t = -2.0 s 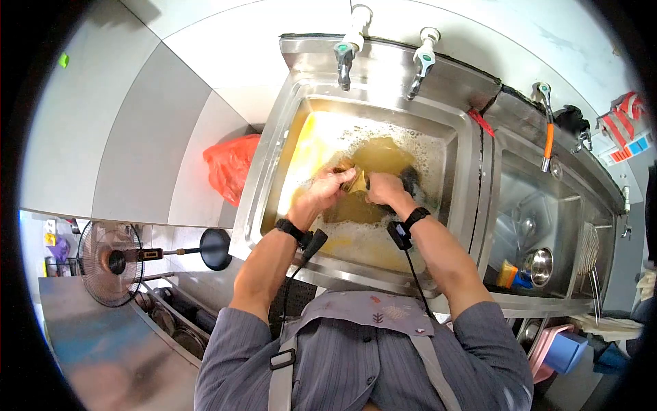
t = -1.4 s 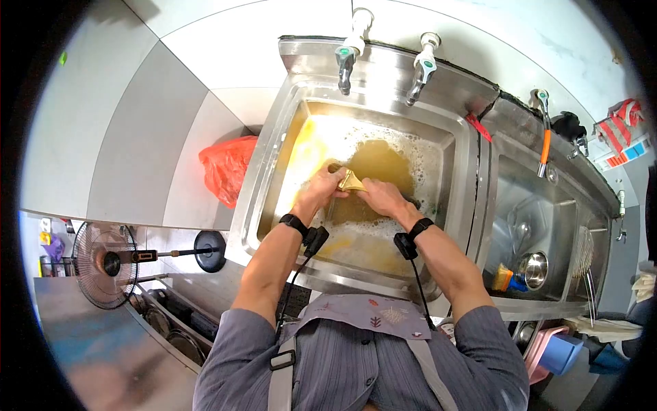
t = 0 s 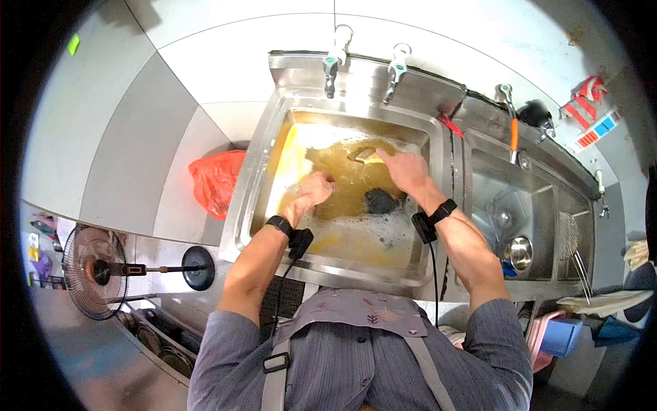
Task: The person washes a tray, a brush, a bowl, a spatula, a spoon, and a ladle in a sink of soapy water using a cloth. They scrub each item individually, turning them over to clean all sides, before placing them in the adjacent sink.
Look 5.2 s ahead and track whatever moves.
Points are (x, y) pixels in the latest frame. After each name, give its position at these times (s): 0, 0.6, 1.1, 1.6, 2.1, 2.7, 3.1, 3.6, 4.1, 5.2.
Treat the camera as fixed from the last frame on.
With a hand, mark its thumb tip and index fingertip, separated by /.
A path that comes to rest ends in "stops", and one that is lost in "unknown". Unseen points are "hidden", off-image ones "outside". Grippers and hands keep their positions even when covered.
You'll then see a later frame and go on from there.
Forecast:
yellow-handled basting brush: (372, 157) (417, 171) (428, 182) (485, 191) (501, 196) stops
dark grey dishcloth: (380, 201) (380, 201) (380, 201) (380, 201) (380, 201) (349, 204) (328, 206) (340, 199) (346, 207) (346, 206)
rectangular stainless steel tray: hidden hidden hidden hidden hidden hidden (306, 207) (327, 205) (330, 212) hidden
left hand: (336, 183)/(331, 180) (359, 188)/(357, 179) (359, 193)/(357, 187) (353, 204)/(349, 201) (354, 217)/(349, 214) (325, 198)/(323, 199) (313, 191)/(313, 196) (316, 181)/(313, 184) (332, 202)/(334, 199) (342, 198)/(340, 196)
right hand: (391, 163)/(382, 148) (448, 182)/(429, 169) (453, 193)/(435, 174) (479, 203)/(481, 196) (462, 177)/(468, 166) (357, 220)/(358, 202) (335, 212)/(331, 194) (348, 208)/(351, 190) (357, 210)/(357, 201) (348, 213)/(354, 192)

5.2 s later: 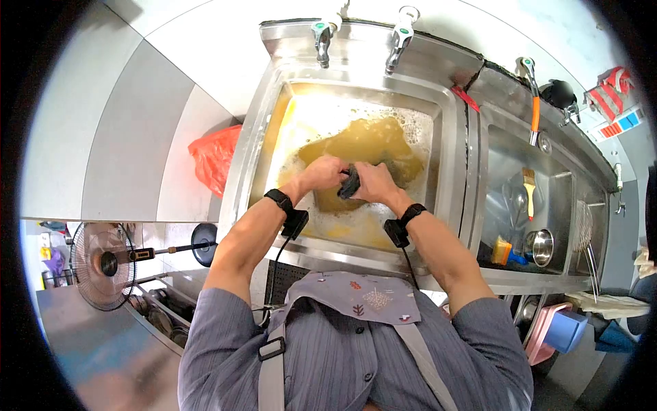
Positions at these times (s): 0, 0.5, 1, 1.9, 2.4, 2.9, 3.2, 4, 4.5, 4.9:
dark grey dishcloth: (349, 184) (353, 188) (383, 161) (380, 163) (336, 184) (343, 190) (354, 184) (378, 192) stops
small knife with dark handle: (344, 172) (341, 176) (322, 176) (329, 172) (320, 182) (320, 182) (313, 174) (348, 140) (372, 134) (471, 147)
left hand: (344, 176)/(342, 173) (335, 178)/(334, 172) (305, 171)/(302, 167) (313, 171)/(314, 166) (326, 189)/(320, 189) (311, 184)/(304, 185) (293, 176)/(285, 177) (347, 189)/(345, 193) (342, 188)/(338, 189) (327, 171)/(328, 161)
right hand: (350, 192)/(358, 170) (359, 191)/(363, 179) (387, 168)/(394, 161) (383, 170)/(388, 159) (337, 191)/(330, 171) (346, 190)/(346, 176) (355, 187)/(359, 171) (348, 154)/(349, 162) (389, 155)/(391, 151) (478, 150)/(479, 152)

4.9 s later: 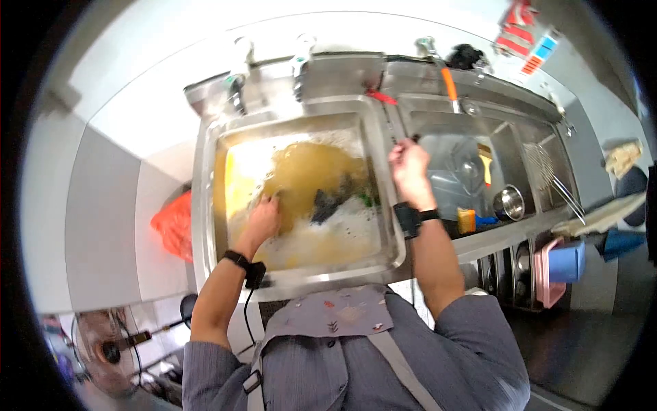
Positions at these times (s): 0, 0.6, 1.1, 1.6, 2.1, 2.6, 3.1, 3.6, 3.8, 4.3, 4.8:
dark grey dishcloth: (328, 202) (328, 202) (303, 227) (311, 217) (275, 199) (299, 200) (312, 193) (316, 200) (312, 202) (303, 205) (315, 220)
rectangular stainless steel tray: hidden (282, 214) (281, 214) (281, 211) (279, 220) (271, 212) (263, 201) (266, 200) (262, 191) stops
left hand: (276, 207)/(275, 198) (278, 214)/(273, 221) (273, 185)/(277, 196) (272, 200)/(274, 205) (274, 204)/(274, 209) (269, 209)/(271, 198) (242, 210)/(244, 198) (243, 212)/(242, 200) (242, 208)/(239, 197) (247, 203)/(255, 203) (259, 207)/(259, 206)
right hand: (402, 138)/(404, 139) (341, 167)/(346, 155) (300, 214)/(297, 207) (308, 193)/(308, 184) (271, 177)/(264, 166) (289, 188)/(291, 175) (307, 171)/(314, 167) (313, 174)/(327, 182) (314, 176)/(324, 185) (302, 181)/(308, 188) (312, 215)/(323, 201)

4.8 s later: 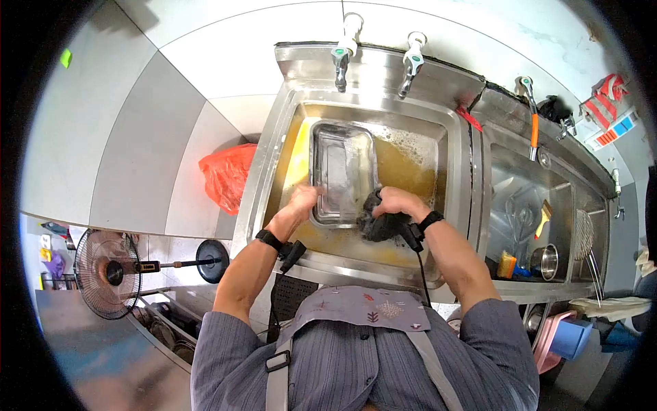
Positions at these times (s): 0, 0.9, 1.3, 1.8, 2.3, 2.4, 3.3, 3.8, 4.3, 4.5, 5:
dark grey dishcloth: (381, 219) (350, 157) (343, 185) (370, 175) (391, 176) (398, 191) (378, 199) (359, 170) (366, 180) (367, 195) (389, 198)
rectangular stainless steel tray: (343, 174) (364, 187) (346, 167) (344, 172) (322, 148) (325, 149) (327, 183) (332, 183) (345, 191) (340, 201) (341, 193)
left hand: (323, 186)/(322, 184) (346, 184)/(352, 189) (327, 166)/(345, 174) (337, 186)/(336, 178) (310, 173)/(310, 163) (313, 171)/(314, 160) (276, 162)/(285, 164) (321, 192)/(323, 172) (336, 214)/(337, 201) (332, 217)/(334, 200) (306, 202)/(313, 188)
right hand: (373, 211)/(387, 201) (349, 163)/(354, 150) (346, 192)/(344, 183) (386, 188)/(389, 176) (400, 188)/(402, 173) (393, 188)/(397, 169) (384, 173)/(377, 162) (356, 177)/(362, 171) (330, 179)/(326, 163) (351, 145)/(347, 136) (380, 126)/(375, 137)

